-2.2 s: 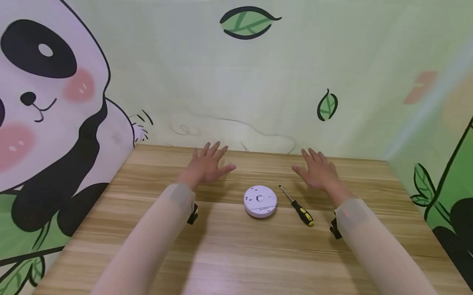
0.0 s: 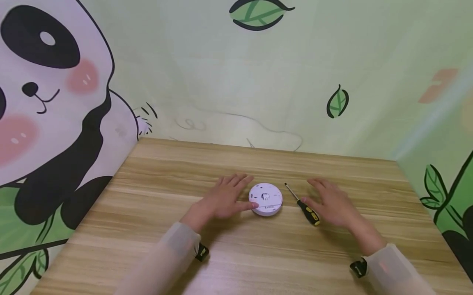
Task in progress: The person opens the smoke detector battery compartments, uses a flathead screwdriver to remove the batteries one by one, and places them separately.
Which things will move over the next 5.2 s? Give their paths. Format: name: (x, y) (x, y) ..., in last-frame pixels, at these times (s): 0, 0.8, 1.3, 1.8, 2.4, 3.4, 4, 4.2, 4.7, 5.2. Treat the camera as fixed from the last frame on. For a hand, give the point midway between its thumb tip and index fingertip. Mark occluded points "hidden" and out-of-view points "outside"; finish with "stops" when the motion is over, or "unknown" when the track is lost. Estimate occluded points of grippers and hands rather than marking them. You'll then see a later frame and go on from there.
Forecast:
left hand: (251, 186) (254, 195) (258, 195) (262, 197) stops
right hand: (297, 185) (272, 191) (260, 194) (258, 193) stops

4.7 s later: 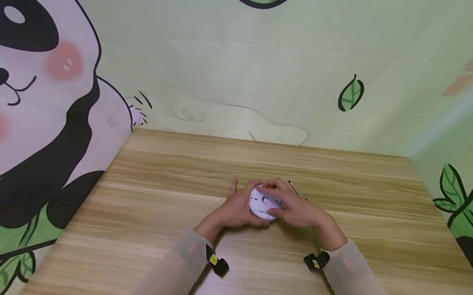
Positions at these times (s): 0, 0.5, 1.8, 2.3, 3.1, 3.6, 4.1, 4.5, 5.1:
white oval mounting plate: (265, 200) (265, 200) (267, 199) (269, 197) (277, 191) (288, 186) (299, 181) (306, 183) (312, 185)
right hand: (257, 196) (257, 194) (258, 195) (260, 197) (268, 190) (277, 184) (289, 179) (295, 178) (302, 180)

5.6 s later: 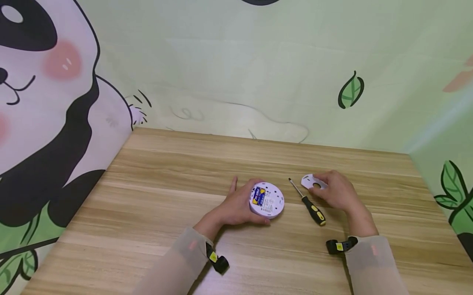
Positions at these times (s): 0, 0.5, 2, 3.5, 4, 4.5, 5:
black and yellow screwdriver: (308, 203) (308, 203) (308, 203) (308, 203) (307, 203) (305, 196) (297, 197)
right hand: (303, 179) (304, 181) (303, 179) (297, 199) (297, 198) (296, 193) (288, 194)

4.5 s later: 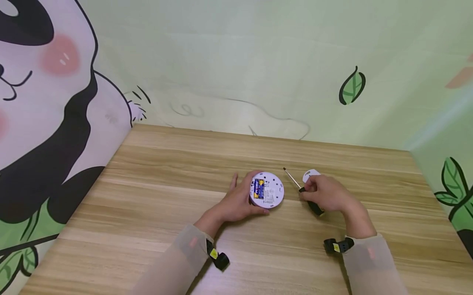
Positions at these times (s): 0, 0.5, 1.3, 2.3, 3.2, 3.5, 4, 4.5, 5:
round white smoke detector: (266, 191) (266, 192) (265, 191) (263, 186) (259, 180) stops
black and yellow screwdriver: (305, 193) (297, 193) (288, 193) (283, 188) (292, 187) (292, 190) (290, 190) stops
left hand: (260, 188) (261, 188) (261, 188) (259, 183) (253, 178) stops
right hand: (296, 191) (288, 191) (279, 191) (274, 186) (283, 187) (283, 189) (280, 189) stops

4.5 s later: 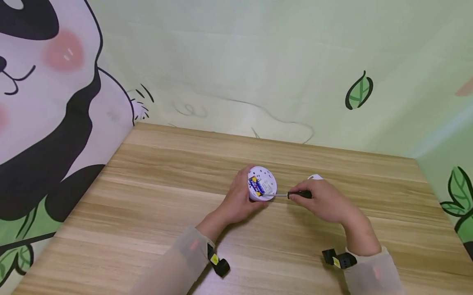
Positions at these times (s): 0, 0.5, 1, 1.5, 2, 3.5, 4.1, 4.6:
blue and yellow battery: (256, 187) (256, 187) (256, 186) (255, 185) (253, 183) (251, 178) stops
right hand: (283, 193) (280, 193) (281, 199) (281, 205) (280, 205) (278, 202) (280, 201) (284, 201)

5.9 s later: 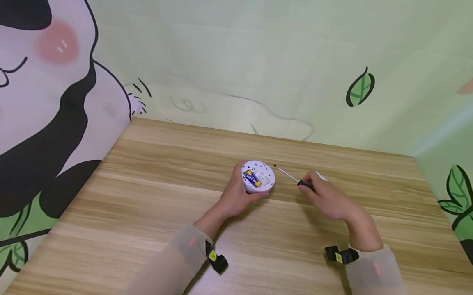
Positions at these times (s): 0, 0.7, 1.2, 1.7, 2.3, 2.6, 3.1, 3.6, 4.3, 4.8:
black and yellow screwdriver: (302, 183) (314, 177) (323, 175) (329, 177) (336, 179) (339, 182) (341, 187) stops
right hand: (292, 183) (306, 178) (312, 177) (317, 177) (324, 179) (328, 181) (332, 186) stops

